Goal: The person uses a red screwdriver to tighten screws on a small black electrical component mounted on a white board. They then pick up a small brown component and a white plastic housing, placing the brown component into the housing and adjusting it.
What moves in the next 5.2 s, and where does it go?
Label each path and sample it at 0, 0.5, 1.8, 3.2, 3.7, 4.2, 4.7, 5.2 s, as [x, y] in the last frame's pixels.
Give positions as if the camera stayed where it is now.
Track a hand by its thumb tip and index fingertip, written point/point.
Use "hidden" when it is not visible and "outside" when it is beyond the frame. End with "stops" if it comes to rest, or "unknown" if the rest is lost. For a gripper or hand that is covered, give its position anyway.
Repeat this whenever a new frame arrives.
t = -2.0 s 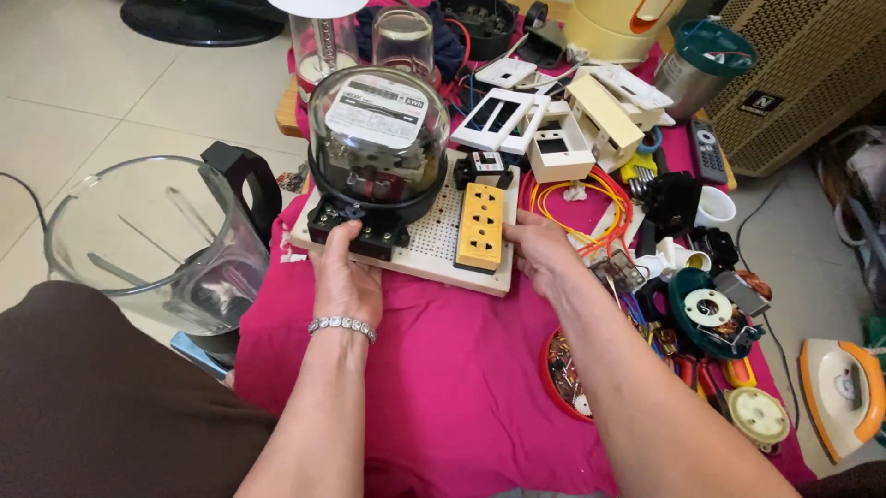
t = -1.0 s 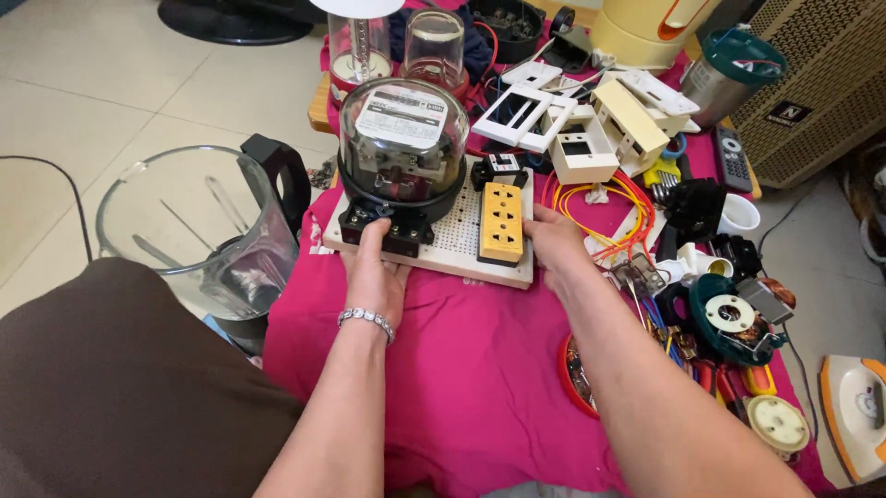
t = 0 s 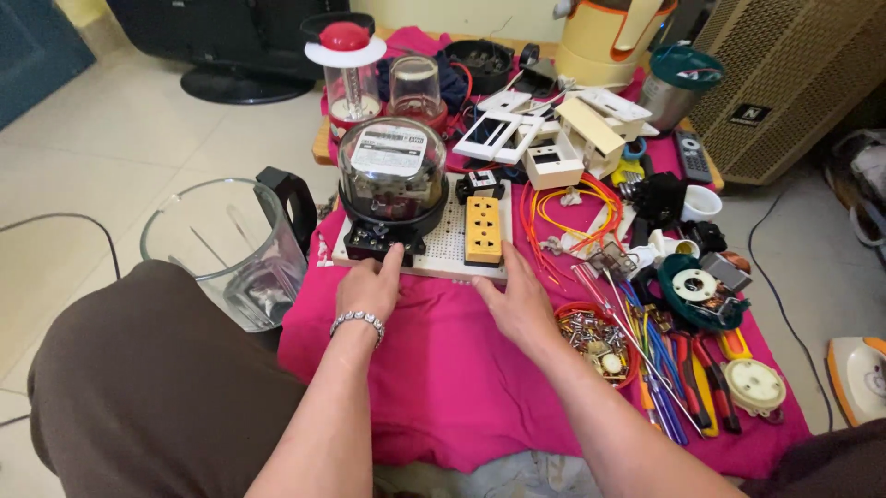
left hand: [403, 248]/[389, 276] [422, 306]/[416, 294] [376, 302]/[303, 283] [356, 296]/[302, 282] [360, 289]/[308, 280] [427, 320]/[387, 282] [441, 317]/[426, 292] [463, 332]/[444, 292]
right hand: [474, 282]/[504, 241] [469, 325]/[491, 275] [454, 380]/[473, 328] [398, 447]/[392, 379] [422, 407]/[424, 342] [445, 396]/[464, 331] [452, 391]/[468, 335] [454, 388]/[472, 337]

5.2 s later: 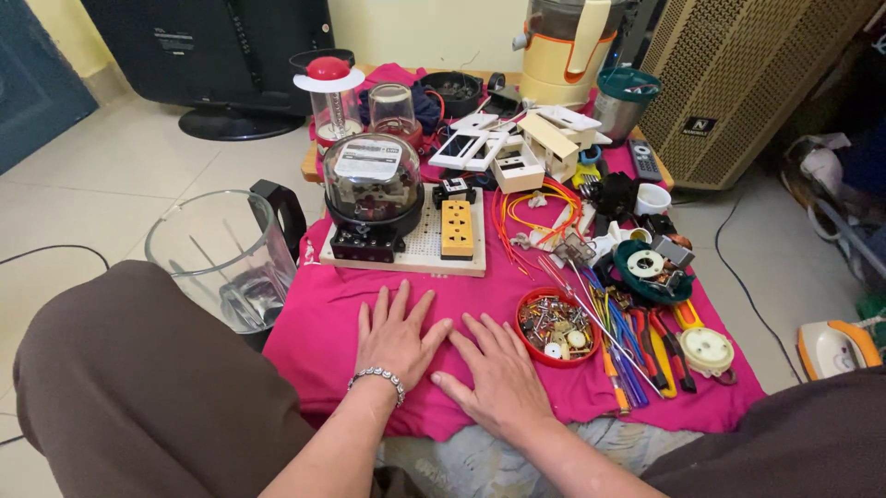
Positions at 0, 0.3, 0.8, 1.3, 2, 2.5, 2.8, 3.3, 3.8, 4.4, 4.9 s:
red-handled screwdriver: [558, 278] [558, 278] [558, 278] [567, 283] [560, 257] [660, 205] [658, 254] [631, 286] [652, 293] [650, 356] [649, 384]
left hand: [447, 326]/[427, 292] [447, 324]/[428, 293] [447, 318]/[432, 298] [446, 317]/[432, 300] [445, 319]/[430, 300] [447, 318]/[433, 300] [447, 319]/[433, 300] [454, 323]/[431, 300] [452, 326]/[430, 300] [450, 323]/[434, 299] [461, 320]/[452, 297]
right hand: [439, 377]/[455, 329] [472, 339]/[470, 320] [584, 318]/[590, 309] [590, 311]/[593, 311] [580, 277]/[584, 276] [620, 239]/[632, 227] [607, 266]/[611, 248] [635, 284]/[590, 282] [707, 297]/[599, 274] [635, 342]/[622, 333] [608, 298]/[608, 291]

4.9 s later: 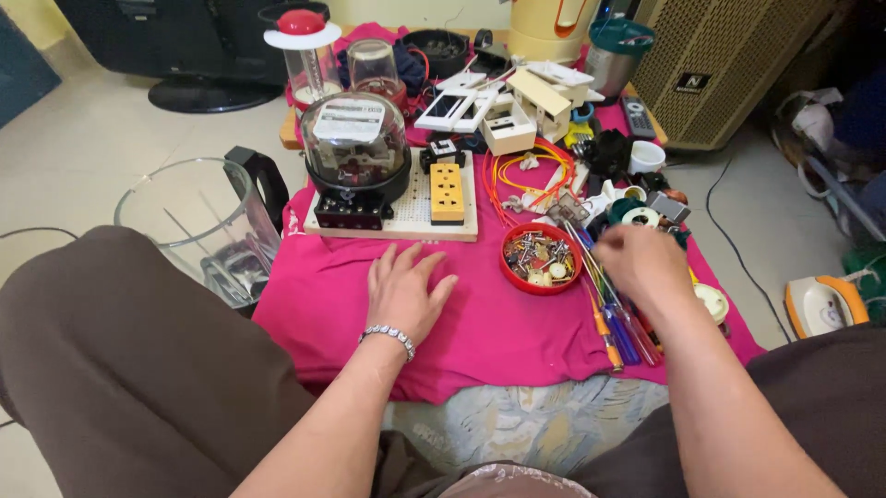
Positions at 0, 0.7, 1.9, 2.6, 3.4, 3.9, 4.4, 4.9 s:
small translucent brown socket block: [568, 212] [553, 209] [451, 289] [455, 296] [459, 299] [460, 300] [448, 289] [452, 290]
brass contact strip: hidden hidden hidden hidden hidden [616, 227] [500, 298] [499, 312]
left hand: [453, 279]/[443, 256] [457, 279]/[456, 257] [457, 276]/[450, 274] [460, 282]/[451, 279] [463, 287]/[454, 279] [463, 285]/[455, 280] [443, 268]/[436, 266] [448, 282]/[436, 274]
right hand: [601, 253]/[600, 247] [565, 220]/[569, 205] [561, 276]/[567, 273] [617, 272]/[612, 258] [615, 259]/[628, 260] [616, 244]/[628, 241] [521, 310]/[518, 303] [489, 331]/[494, 307]

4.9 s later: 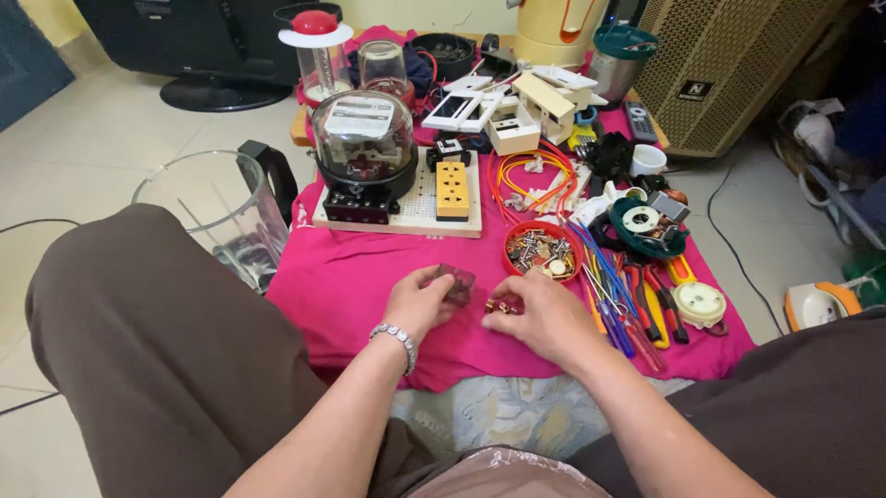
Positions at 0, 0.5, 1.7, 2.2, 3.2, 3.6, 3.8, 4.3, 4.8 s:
brass contact strip: [501, 306] hidden [496, 262] [492, 270] [467, 299] stops
brass contact strip: [493, 306] [498, 306] [498, 306] [498, 306] [498, 306] [498, 306] [498, 306] [498, 306] [503, 288]
left hand: [452, 277]/[440, 270] [455, 280]/[448, 263] [464, 303]/[457, 269] [457, 298]/[461, 268] [452, 281]/[459, 265] [455, 286]/[462, 269] [455, 284]/[462, 268] [444, 278]/[455, 263] [448, 277]/[458, 263]
right hand: [492, 323]/[496, 301] [499, 296]/[497, 296] [505, 278]/[508, 263] [514, 278]/[508, 267] [484, 302]/[481, 290] [490, 307]/[485, 298] [485, 310]/[486, 296] [529, 307]/[528, 301] [517, 304]/[519, 300]

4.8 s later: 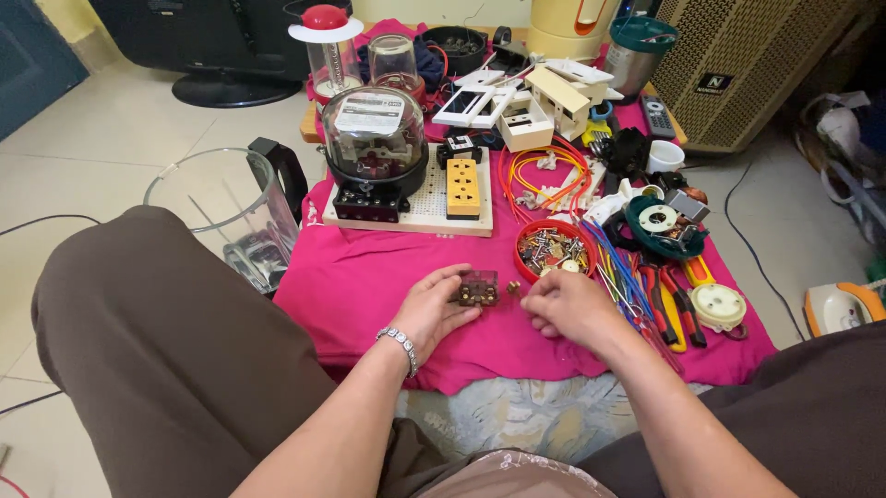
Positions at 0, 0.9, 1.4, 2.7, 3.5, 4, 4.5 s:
brass contact strip: [516, 289] [484, 283] [486, 286] [482, 282] [484, 279] stops
left hand: [458, 276]/[469, 261] [471, 284]/[479, 268] [472, 285]/[480, 270] [472, 282]/[476, 268] [476, 285]/[475, 264] [493, 289]/[481, 264] [505, 318]/[492, 251]
right hand: [530, 305]/[532, 300] [503, 295]/[501, 278] [502, 299]/[499, 287] [508, 280]/[503, 271] [498, 288]/[502, 271] [503, 281]/[506, 266] [504, 281]/[507, 268]

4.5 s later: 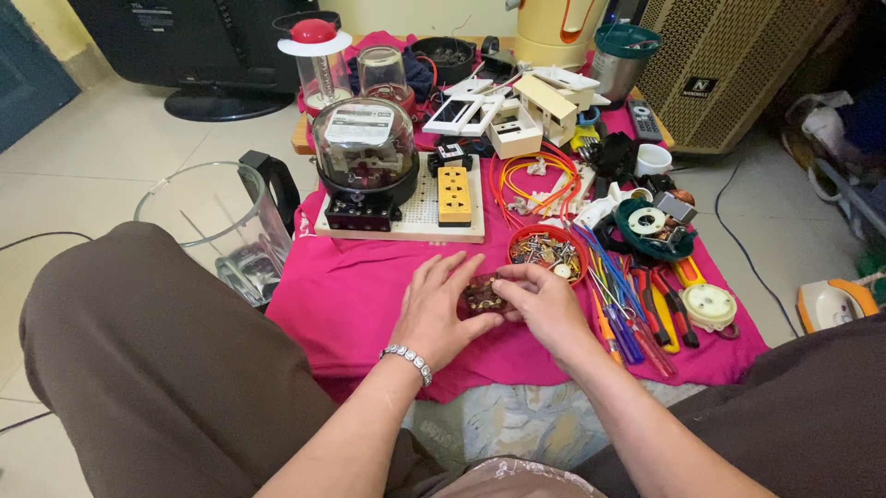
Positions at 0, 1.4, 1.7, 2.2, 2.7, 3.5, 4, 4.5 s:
small translucent brown socket block: [483, 295] [480, 294] [502, 264] [539, 208] [550, 175] [551, 175] [551, 178] [554, 191]
brass contact strip: [486, 304] [483, 305] [506, 274] [542, 217] [552, 182] [553, 182] [553, 185] [556, 199]
brass contact strip: [482, 284] [478, 283] [500, 253] [537, 197] [547, 166] [548, 167] [549, 169] [551, 181]
white plastic socket housing: hidden hidden hidden hidden [575, 86] [580, 97] [584, 74] [601, 57]
left hand: [498, 323]/[483, 257] [494, 317]/[479, 278] [514, 286]/[498, 250] [552, 226]/[537, 195] [558, 189]/[543, 161] [559, 188]/[547, 162] [560, 192]/[545, 165] [564, 208]/[547, 175]
right hand: [495, 286]/[499, 273] [493, 286]/[493, 273] [529, 255]/[525, 249] [570, 171]/[566, 166] [556, 88]/[584, 70] [585, 86]/[590, 108] [598, 72]/[602, 87] [626, 75]/[625, 72]

